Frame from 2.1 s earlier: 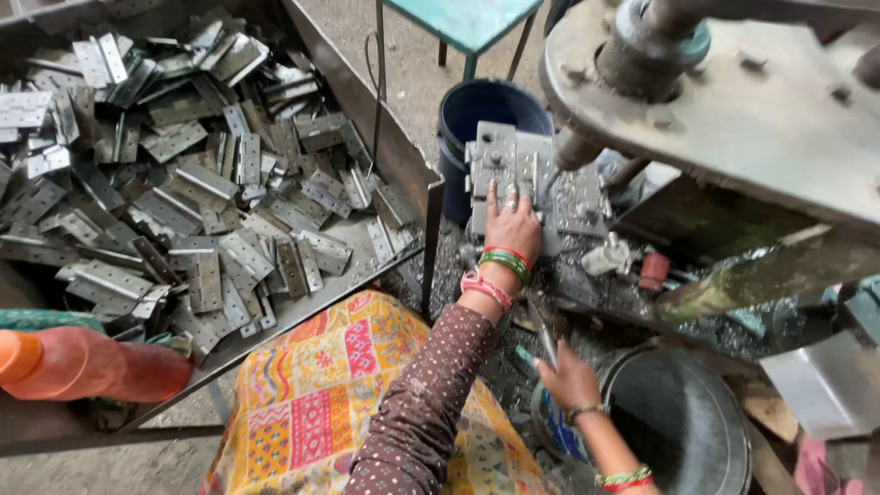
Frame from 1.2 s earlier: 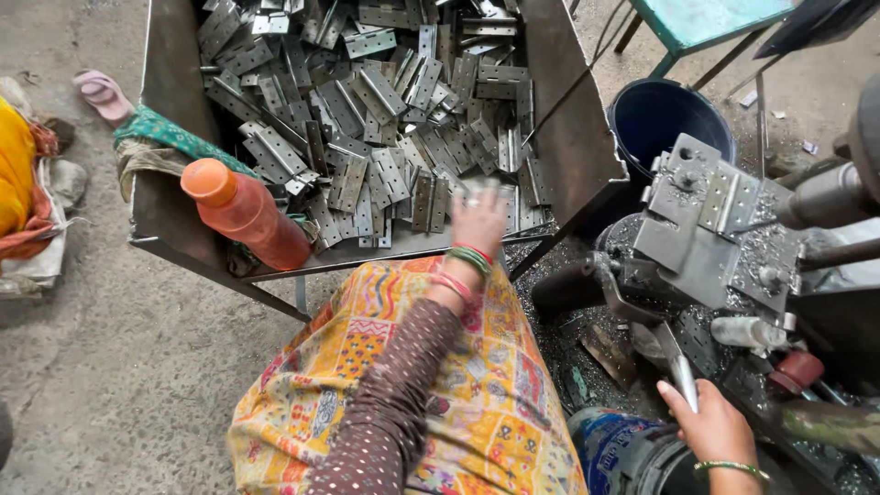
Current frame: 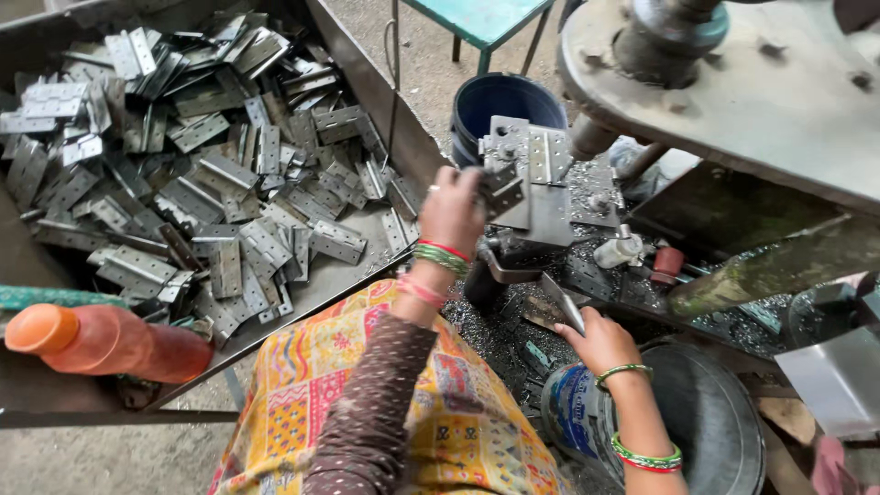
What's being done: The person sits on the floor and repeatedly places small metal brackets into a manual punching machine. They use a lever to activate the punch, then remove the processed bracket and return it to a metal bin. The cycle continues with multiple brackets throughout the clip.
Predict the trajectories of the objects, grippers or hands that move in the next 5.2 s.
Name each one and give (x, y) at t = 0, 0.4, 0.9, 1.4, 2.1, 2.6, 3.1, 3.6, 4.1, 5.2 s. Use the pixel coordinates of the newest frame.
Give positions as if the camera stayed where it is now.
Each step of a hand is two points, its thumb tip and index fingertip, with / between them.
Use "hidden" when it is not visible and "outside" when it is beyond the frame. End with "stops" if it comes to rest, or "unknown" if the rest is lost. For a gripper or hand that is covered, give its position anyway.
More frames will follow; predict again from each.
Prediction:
metal lever handle: (569, 311) (566, 313) (555, 333) (556, 334) (559, 326) (558, 328) (576, 310) (575, 311) (569, 305) (568, 317)
perforated steel hinge: (549, 157) (549, 157) (548, 147) (549, 133) hidden hidden hidden hidden hidden hidden
perforated steel hinge: (500, 191) (549, 215) (549, 198) (550, 183) (547, 170) (548, 155) (563, 244) (537, 204) (547, 199) (546, 171)
left hand: (473, 205)/(478, 177) (541, 257)/(538, 240) (545, 233)/(540, 224) (552, 214)/(541, 209) (545, 213)/(542, 215) (551, 199)/(544, 204) (555, 269)/(555, 263) (534, 225)/(527, 202) (545, 235)/(539, 223) (551, 201)/(540, 201)
right hand: (559, 325)/(585, 328) (553, 327)/(578, 325) (548, 351)/(568, 341) (547, 349)/(569, 345) (547, 348)/(576, 333) (546, 348)/(570, 342) (588, 293)/(612, 280) (587, 295)/(610, 283) (572, 313)/(596, 297) (556, 339)/(579, 339)

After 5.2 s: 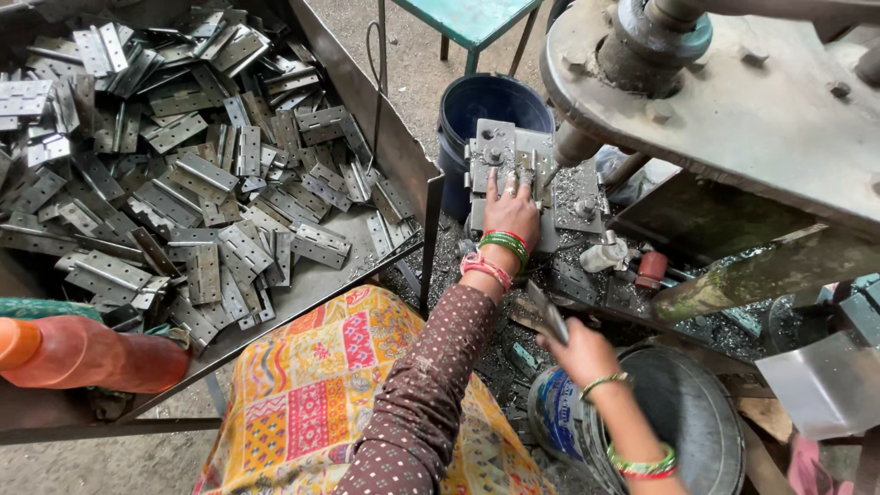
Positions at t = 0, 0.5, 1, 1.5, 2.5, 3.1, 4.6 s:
metal lever handle: (554, 320) (557, 322) (575, 317) (583, 318) (554, 314) (548, 324) (545, 334)
perforated steel hinge: (532, 175) (536, 160) (535, 161) (535, 161) (535, 161) (534, 151) hidden
perforated steel hinge: (322, 245) (322, 245) (322, 245) (332, 239) (534, 219) (534, 202) (535, 160)
left hand: (537, 205)/(526, 204) (537, 204)/(531, 202) (423, 230)/(423, 205) (338, 246)/(341, 241) (535, 251)/(526, 228) (535, 230)/(525, 220) (536, 199)/(530, 198)
right hand: (542, 343)/(565, 342) (542, 344)/(567, 345) (563, 336)/(587, 345) (569, 338)/(593, 344) (540, 331)/(569, 329) (534, 347)/(561, 341) (533, 350)/(556, 352)

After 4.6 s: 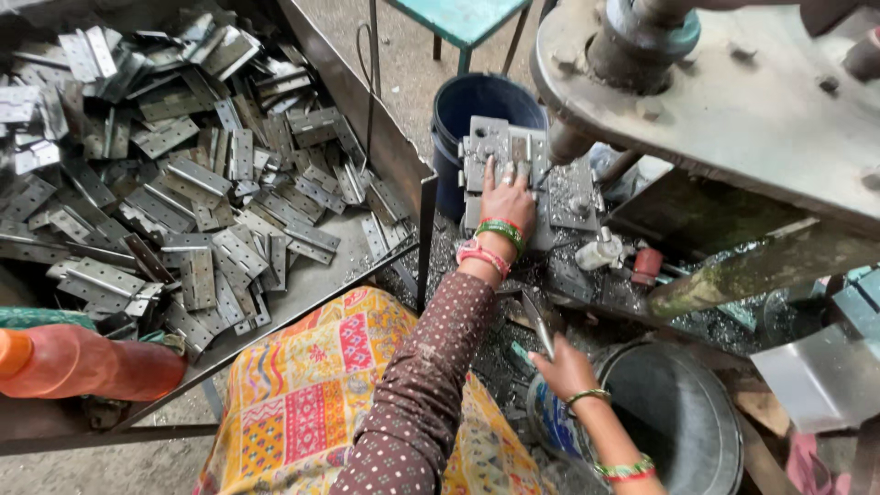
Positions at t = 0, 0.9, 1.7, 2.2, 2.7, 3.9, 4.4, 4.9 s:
metal lever handle: (542, 333) (555, 316) (538, 333) (542, 336) (543, 337) (579, 315) (567, 317) (551, 319)
perforated steel hinge: (528, 159) (514, 206) (528, 205) (529, 188) (530, 174) (528, 161) stops
perforated steel hinge: (312, 243) (312, 243) (312, 243) (312, 243) (312, 243) (315, 243) (350, 214) (523, 221)
left hand: (530, 199)/(524, 198) (528, 237)/(531, 211) (532, 233)/(522, 220) (531, 225)/(525, 221) (532, 212)/(523, 205) (330, 240)/(336, 225) (359, 227)/(365, 212) (536, 246)/(519, 217)
right hand: (530, 349)/(553, 351) (563, 306)/(588, 291) (528, 354)/(551, 341) (533, 349)/(552, 345) (535, 352)/(554, 344) (567, 334)/(590, 341) (556, 336)/(581, 343) (539, 334)/(564, 335)

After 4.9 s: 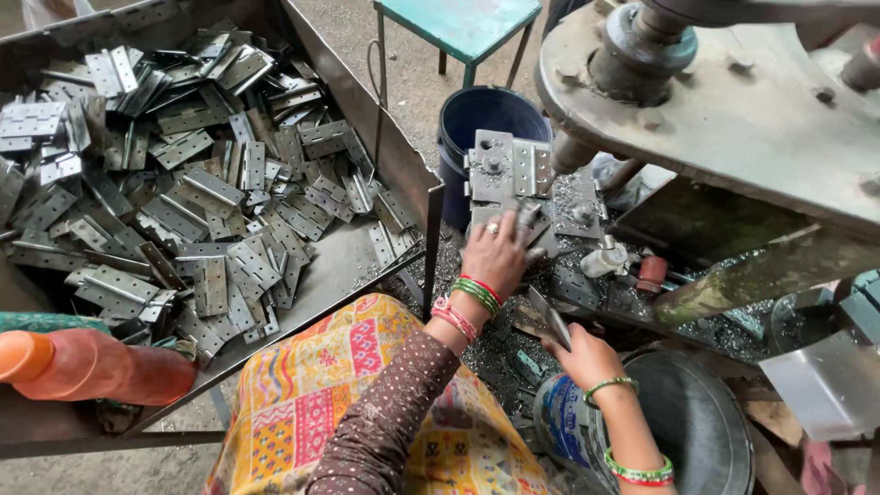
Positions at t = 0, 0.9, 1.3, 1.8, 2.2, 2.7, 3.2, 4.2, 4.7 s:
metal lever handle: (557, 326) (548, 338) (548, 343) (548, 343) (556, 328) (553, 310) (556, 317) (545, 341) (548, 346)
perforated steel hinge: (532, 170) (532, 159) (533, 147) hidden hidden hidden hidden hidden hidden
perforated steel hinge: (528, 228) (532, 208) (535, 194) (533, 181) (532, 169) (532, 213) (535, 227) (532, 215) (534, 196)
left hand: (541, 253)/(524, 224) (539, 238)/(527, 225) (539, 225)/(527, 213) (536, 215)/(527, 210) (534, 207)/(529, 209) (530, 255)/(530, 248) (556, 242)/(554, 234) (533, 237)/(525, 224) (538, 226)/(529, 216)
right hand: (545, 341)/(570, 342) (538, 355)/(563, 352) (536, 360)/(557, 359) (537, 360)/(558, 362) (545, 349)/(571, 352) (560, 320)/(580, 310) (569, 310)/(592, 299) (535, 357)/(561, 351) (536, 361)/(556, 360)

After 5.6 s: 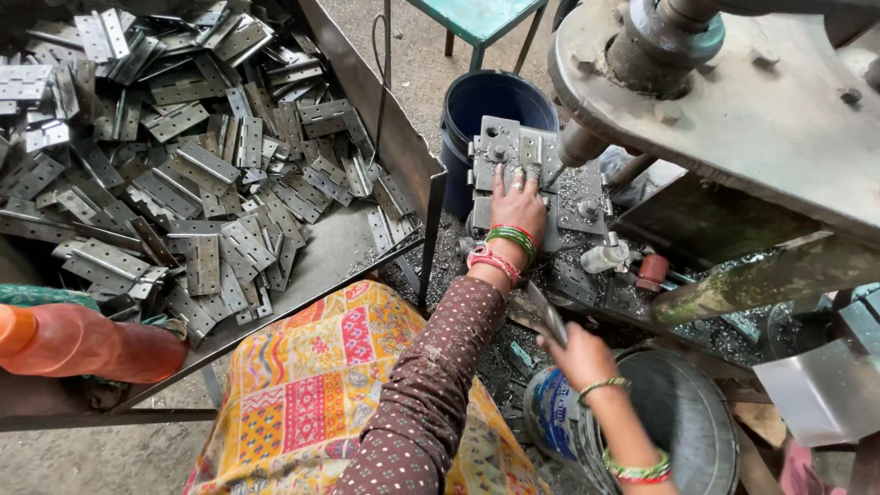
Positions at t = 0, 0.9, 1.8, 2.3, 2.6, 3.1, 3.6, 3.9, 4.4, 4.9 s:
metal lever handle: (553, 322) (582, 309) (554, 311) (555, 311) (542, 335) (543, 332) (542, 333) (552, 321) (552, 304) (555, 312)
perforated steel hinge: (539, 158) (538, 159) (538, 159) (536, 152) (537, 149) (538, 137) hidden hidden hidden hidden
perforated steel hinge: hidden (288, 229) (523, 226) (535, 203) (536, 201) (538, 187) (539, 170) (538, 156) (538, 217) (524, 210)
left hand: (544, 204)/(534, 198) (302, 239)/(295, 230) (515, 254)/(513, 223) (540, 233)/(526, 221) (539, 234)/(526, 225) (536, 219)/(527, 211) (533, 213)/(527, 208) (542, 203)/(531, 201) (536, 255)/(531, 244) (562, 240)/(561, 229)
right hand: (542, 342)/(566, 345) (571, 329)/(594, 337) (540, 328)/(569, 331) (543, 328)/(567, 331) (531, 353)/(553, 353) (531, 351)/(554, 349) (530, 349)/(551, 347) (539, 342)/(563, 345) (555, 315)/(575, 304) (570, 307)/(594, 294)

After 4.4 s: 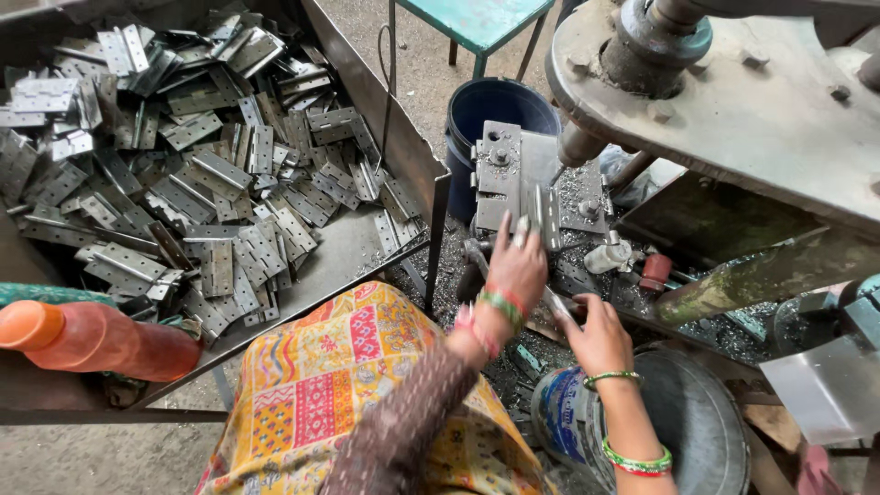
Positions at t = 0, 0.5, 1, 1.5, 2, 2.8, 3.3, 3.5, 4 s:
metal lever handle: (557, 304) (559, 312) (560, 313) (547, 334) (549, 335) (556, 325) (585, 314) (587, 311) (572, 312)
perforated steel hinge: (540, 217) (526, 211) (540, 215) (541, 202) (542, 189) (541, 160) (549, 160) stops
perforated steel hinge: hidden hidden hidden hidden hidden hidden (275, 245) (274, 245) (299, 240)
left hand: (540, 255)/(535, 245) (564, 239)/(563, 229) (548, 243)/(534, 225) (539, 235)/(533, 223) (544, 221)/(535, 213) (550, 203)/(541, 199) (370, 239)/(359, 236) (289, 250)/(268, 242) (292, 251)/(268, 232)
right hand: (560, 315)/(579, 304) (574, 306)/(597, 294) (570, 309)/(591, 298) (535, 355)/(563, 339) (537, 354)/(563, 344) (549, 346)/(571, 350) (572, 335)/(600, 341) (574, 333)/(601, 336) (560, 329)/(587, 335)

